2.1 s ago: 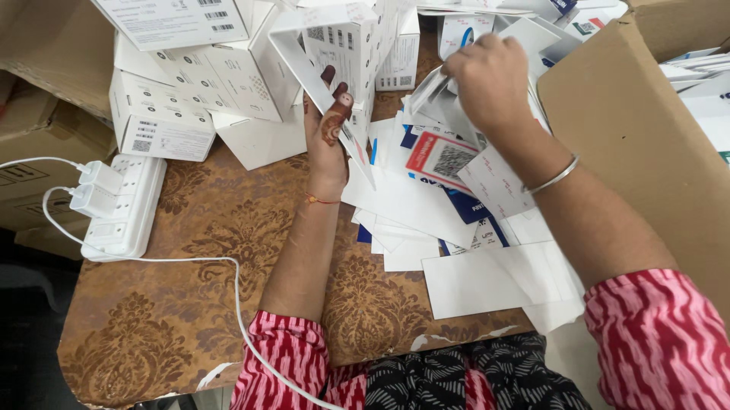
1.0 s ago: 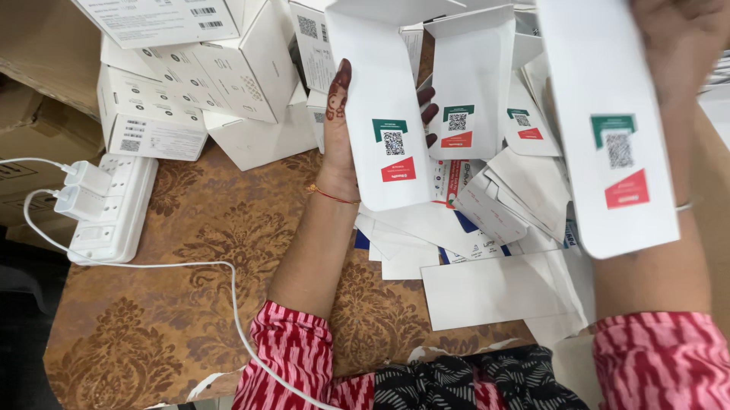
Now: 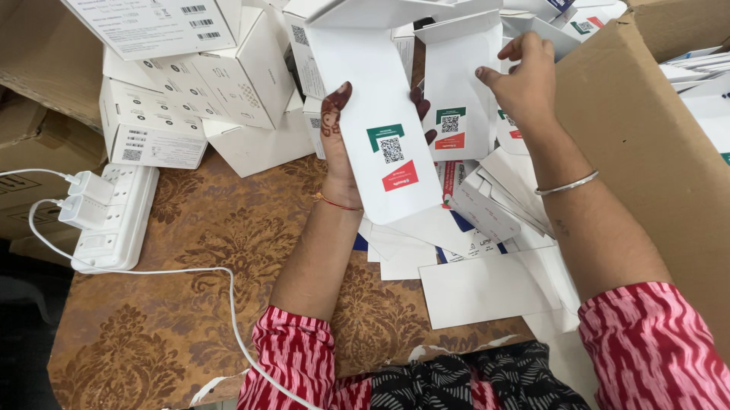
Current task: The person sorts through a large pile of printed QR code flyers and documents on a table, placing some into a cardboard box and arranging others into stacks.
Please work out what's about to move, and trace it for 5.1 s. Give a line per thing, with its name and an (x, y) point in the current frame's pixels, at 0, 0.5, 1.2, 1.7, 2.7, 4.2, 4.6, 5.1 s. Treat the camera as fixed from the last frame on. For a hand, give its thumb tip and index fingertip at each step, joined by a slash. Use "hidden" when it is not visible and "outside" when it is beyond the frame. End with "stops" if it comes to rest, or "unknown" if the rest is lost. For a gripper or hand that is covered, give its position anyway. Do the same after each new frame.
stack of white folded QR stands: (376, 114) (360, 111) (357, 108) (353, 110) (361, 111) (345, 92) (370, 106) (331, 97)
nested white folded QR stands: (459, 91) (454, 91) (449, 79) (452, 80) (454, 78) (409, 77) (366, 109) hidden
left hand: (339, 87)/(401, 77) (316, 86)/(380, 69) (319, 83)/(379, 71) (324, 89)/(374, 68) (332, 89)/(383, 72) (338, 79)/(371, 62) (357, 98)/(383, 78) (348, 92)/(304, 60)
right hand: (476, 76)/(505, 59) (451, 111)/(495, 75) (417, 131)/(467, 77) (455, 95)/(513, 43) (438, 106)/(479, 84) (427, 129)/(434, 70) (386, 167)/(380, 107) (410, 117)/(414, 80)

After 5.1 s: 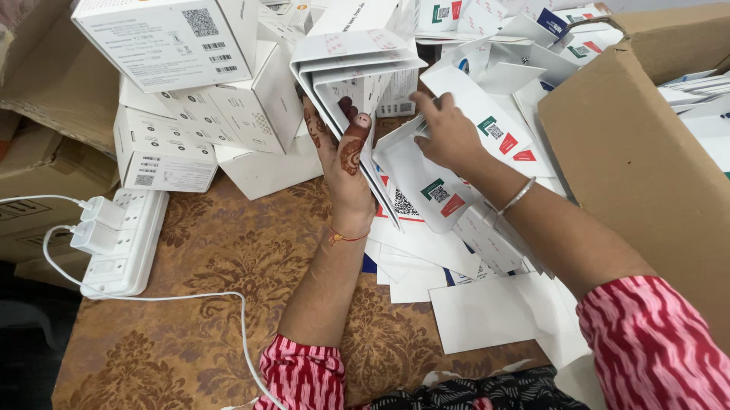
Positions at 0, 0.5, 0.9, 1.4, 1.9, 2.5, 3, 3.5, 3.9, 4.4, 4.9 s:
stack of white folded QR stands: (342, 125) (333, 124) (389, 133) (373, 121) (349, 125) (411, 130) (549, 92) (605, 83) outside outside outside
white folded QR stand: (424, 177) (437, 147) (421, 162) hidden hidden hidden hidden hidden hidden hidden hidden
white folded QR stand: (479, 116) (479, 116) (479, 116) (480, 100) (449, 99) (432, 138) hidden hidden hidden hidden hidden
left hand: (360, 121)/(316, 90) (333, 107)/(311, 79) (388, 122)/(370, 91) (392, 135)/(356, 97) (344, 125)/(323, 98) (415, 157)/(402, 126) (522, 131)/(520, 60) (569, 51)/(592, 27) outside/(723, 89) outside/(669, 126) (722, 128)/(674, 125)
right hand: (415, 141)/(419, 105) (452, 93)/(455, 81) (450, 100)/(446, 92) (455, 84)/(496, 60) (441, 130)/(439, 80) (422, 219)/(409, 130) (478, 159)/(513, 94) (584, 114)/(617, 39) outside outside (684, 225)/(711, 187)

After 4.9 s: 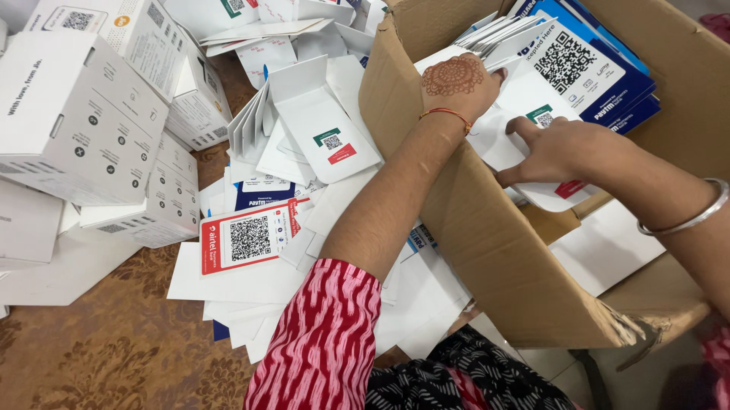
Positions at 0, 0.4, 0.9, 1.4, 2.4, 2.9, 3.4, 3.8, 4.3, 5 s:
stack of white folded QR stands: (542, 148) (528, 126) (530, 100) stops
white folded QR stand: hidden hidden hidden hidden hidden hidden (193, 99) (253, 169) (267, 173) (323, 87)
left hand: (506, 70)/(475, 76) (491, 86)/(470, 78) (500, 73)/(494, 61) (270, 131)/(270, 123) (253, 183)/(245, 171) (254, 182)/(241, 169) (253, 182)/(240, 168) (281, 199)/(198, 169) (253, 190)/(225, 173) (291, 93)/(223, 70)
right hand: (497, 182)/(518, 129) (471, 175)/(490, 122) (472, 172)/(480, 124) (494, 94)/(509, 74) (298, 217)/(303, 168) (327, 348)/(291, 324) (244, 40)/(246, 35) (241, 207)/(254, 201) (304, 207)/(281, 149) (373, 81)/(359, 73)

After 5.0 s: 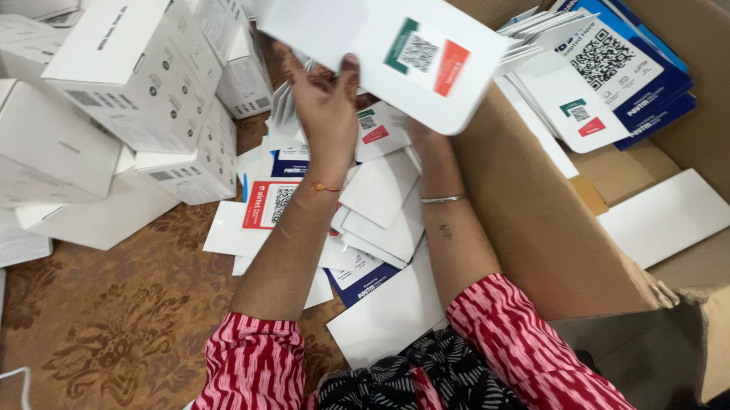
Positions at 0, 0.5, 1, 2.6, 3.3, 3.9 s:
white folded QR stand: (388, 51) (600, 117) (558, 136) (550, 136) stops
white folded QR stand: (371, 120) (358, 108) (354, 108) outside (617, 100) (574, 102)
left hand: (350, 59)/(286, 32) (582, 102)/(520, 69) (573, 85)/(529, 27) outside (535, 55)/(543, 41) (499, 69)/(526, 34)
right hand: (416, 64)/(402, 57) (380, 91)/(383, 83) (378, 94)/(382, 85) (504, 50)/(525, 13) (614, 148)/(623, 102) (549, 159)/(583, 136)

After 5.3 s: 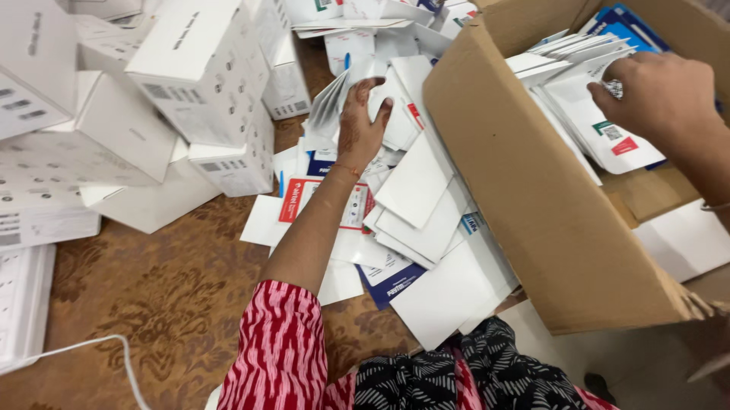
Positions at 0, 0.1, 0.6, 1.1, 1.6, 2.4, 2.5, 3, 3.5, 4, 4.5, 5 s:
fanned bunch of white folded QR stands: (328, 105) (328, 105) (341, 113) (348, 108) (339, 119) (327, 120) (331, 114) (359, 85) (416, 88) (331, 110) (230, 88) (229, 103)
white folded QR stand: hidden hidden hidden hidden hidden hidden hidden hidden (341, 178) (337, 180) (333, 181) (322, 190)
left hand: (392, 99)/(380, 81) (348, 121)/(339, 107) (313, 152)/(302, 136) (321, 155)/(303, 135) (338, 155)/(285, 121) (333, 158)/(285, 127) (331, 156)/(288, 127) (312, 138)/(300, 105) (326, 165)/(301, 125) (354, 160)/(245, 101) (262, 146)/(170, 124) (272, 156)/(253, 146)
right hand: (590, 92)/(613, 88) (565, 89)/(588, 87) (347, 137)/(357, 81) (328, 121)/(345, 77) (328, 142)/(323, 99) (351, 126)/(342, 80) (358, 110)/(352, 72) (414, 70)/(412, 36) (454, 52)/(458, 14) (390, 103)/(390, 73) (338, 210)/(329, 153) (348, 221)/(316, 162)

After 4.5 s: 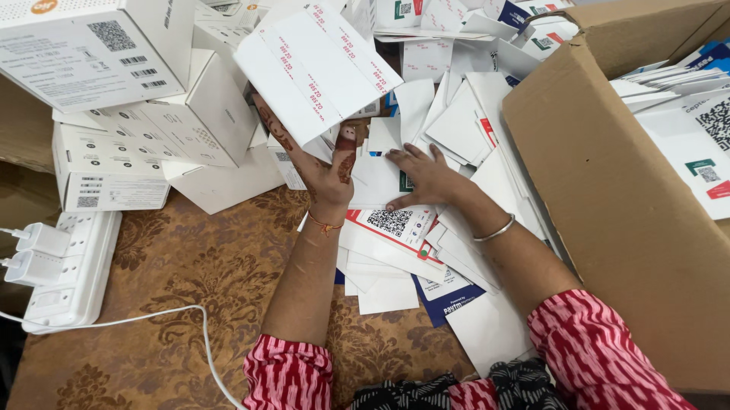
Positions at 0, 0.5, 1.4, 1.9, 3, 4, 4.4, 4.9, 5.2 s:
fanned bunch of white folded QR stands: (319, 74) (310, 88) (333, 115) (400, 121) (371, 122) (297, 107) (323, 84) (361, 106) (418, 134)
white folded QR stand: (394, 182) (384, 190) (493, 82) (409, 132) (376, 133) hidden hidden hidden hidden
white folded QR stand: hidden hidden (379, 200) (379, 200) (379, 200) (370, 189) (363, 163) (467, 149) (437, 166)
left hand: (349, 137)/(265, 100) (346, 148)/(333, 135) (322, 119)/(310, 84) (402, 151)/(392, 117) (381, 145)/(380, 126) (317, 132)/(309, 119) (333, 125)/(289, 81) (370, 116)/(346, 85) (405, 139)/(390, 102)
right hand: (390, 212)/(389, 153) (400, 225)/(377, 160) (492, 116)/(476, 62) (404, 181)/(401, 110) (400, 210)/(396, 109) (351, 215)/(355, 139) (357, 174)/(371, 114) (488, 115)/(493, 65) (469, 115)/(495, 74)

